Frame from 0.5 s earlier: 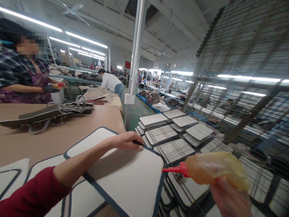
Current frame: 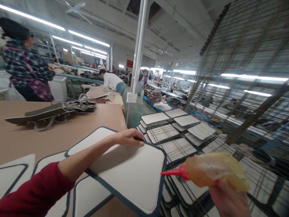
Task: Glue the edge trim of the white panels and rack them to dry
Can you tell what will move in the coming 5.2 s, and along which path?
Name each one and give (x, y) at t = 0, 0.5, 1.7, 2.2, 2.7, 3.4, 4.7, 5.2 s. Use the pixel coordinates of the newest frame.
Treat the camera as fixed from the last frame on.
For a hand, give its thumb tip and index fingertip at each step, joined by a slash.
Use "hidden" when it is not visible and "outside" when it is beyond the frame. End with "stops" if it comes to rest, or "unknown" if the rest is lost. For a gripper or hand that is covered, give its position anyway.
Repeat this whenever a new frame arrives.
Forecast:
glue squeeze bottle with red nozzle: (212, 171) (213, 175) (214, 182) (209, 177) (205, 174) (189, 164) (187, 169) (187, 175)
white panel with dark edge trim: (121, 167) (122, 164) (120, 157) (124, 158) (122, 167) (120, 171) (127, 166) (132, 161)
left hand: (148, 147)/(140, 147) (146, 144)/(139, 145) (139, 137)/(134, 139) (136, 134)/(131, 138) (135, 136)/(131, 139) (135, 137)/(130, 140) (139, 130)/(135, 131) (139, 128)/(136, 129)
right hand: (214, 176)/(215, 158) (217, 180)/(222, 166) (218, 183)/(222, 172) unknown

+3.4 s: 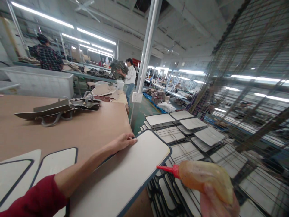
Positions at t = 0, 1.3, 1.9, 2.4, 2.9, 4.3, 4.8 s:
glue squeeze bottle with red nozzle: (202, 177) (201, 183) (200, 189) (197, 191) (197, 193) hidden hidden
white panel with dark edge trim: (124, 177) (132, 170) (136, 165) (138, 160) (137, 156) (137, 141) (142, 137)
left hand: (141, 141)/(136, 143) (145, 132)/(141, 134) (145, 130)/(142, 131) (144, 127)/(140, 129) (142, 125)/(139, 126) (131, 119)/(128, 122) (132, 119)/(130, 122)
right hand: (205, 178)/(213, 171) (204, 185)/(211, 175) (199, 193)/(211, 179) (196, 197)/(204, 180) (195, 200)/(201, 178) unknown

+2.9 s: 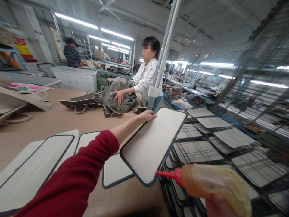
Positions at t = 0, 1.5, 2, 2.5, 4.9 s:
glue squeeze bottle with red nozzle: (211, 183) hidden hidden (261, 183) (206, 177)
white panel with dark edge trim: (153, 143) (152, 131) (157, 129) (159, 140) (154, 136)
left hand: (158, 116)/(155, 117) (148, 111)/(144, 114) (148, 112)/(146, 114) (164, 116)/(158, 119) (156, 112)/(153, 113)

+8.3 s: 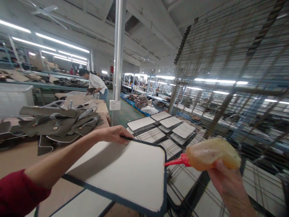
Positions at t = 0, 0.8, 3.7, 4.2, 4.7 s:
glue squeeze bottle with red nozzle: (210, 155) (214, 166) (200, 166) (194, 168) (188, 169)
left hand: (130, 148)/(135, 145) (128, 146)/(134, 145) (123, 146)/(126, 146) stops
right hand: (214, 156)/(216, 149) (219, 169)/(217, 150) (196, 170)/(209, 166) unknown

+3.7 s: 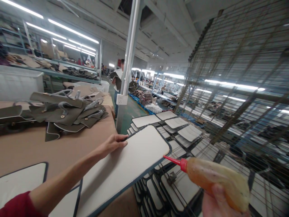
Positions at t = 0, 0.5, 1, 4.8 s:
glue squeeze bottle with red nozzle: (214, 178) (208, 179) (201, 180) (235, 179)
white panel with dark edge trim: (126, 166) (125, 166) (126, 166) (173, 173)
left hand: (131, 144)/(133, 144) (130, 144)/(131, 144) (132, 144)/(133, 143) (180, 151)/(178, 149)

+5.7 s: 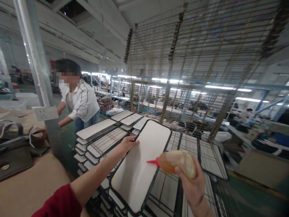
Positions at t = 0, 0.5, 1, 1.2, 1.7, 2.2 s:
glue squeeze bottle with red nozzle: (175, 163) (183, 158) (192, 151) (195, 149) (205, 153) (216, 162)
white panel with dark edge trim: (142, 163) (152, 164) (156, 158) (155, 165) (155, 167) (157, 164)
left hand: (143, 143)/(140, 142) (152, 145)/(149, 144) (156, 142)/(155, 142) (155, 147)/(153, 141) (155, 151)/(158, 154) (134, 160)/(130, 158)
right hand: (171, 170)/(180, 157) (181, 163)/(188, 155) unknown

